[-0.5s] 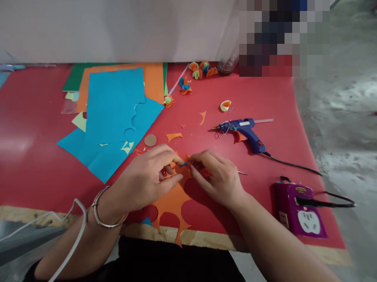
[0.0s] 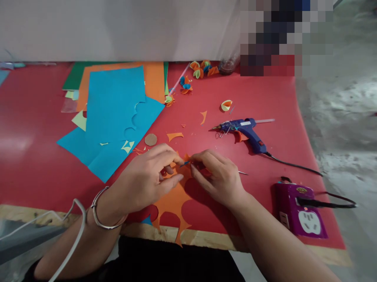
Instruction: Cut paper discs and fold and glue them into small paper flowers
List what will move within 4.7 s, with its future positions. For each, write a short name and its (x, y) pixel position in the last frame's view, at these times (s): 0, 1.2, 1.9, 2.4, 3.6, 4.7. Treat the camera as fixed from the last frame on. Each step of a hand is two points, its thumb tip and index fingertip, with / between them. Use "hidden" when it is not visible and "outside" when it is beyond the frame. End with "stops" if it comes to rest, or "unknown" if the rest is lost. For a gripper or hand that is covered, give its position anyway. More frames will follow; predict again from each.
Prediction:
left hand: (175, 171)/(179, 169) (187, 163)/(180, 164) (191, 166)/(176, 164) (192, 167)/(178, 165) (189, 175)/(175, 169) (180, 165)/(179, 165)
right hand: (193, 162)/(187, 166) (192, 163)/(188, 168) (192, 165)/(187, 171) (192, 167)/(185, 171) (188, 170)/(183, 175) (196, 164)/(189, 170)

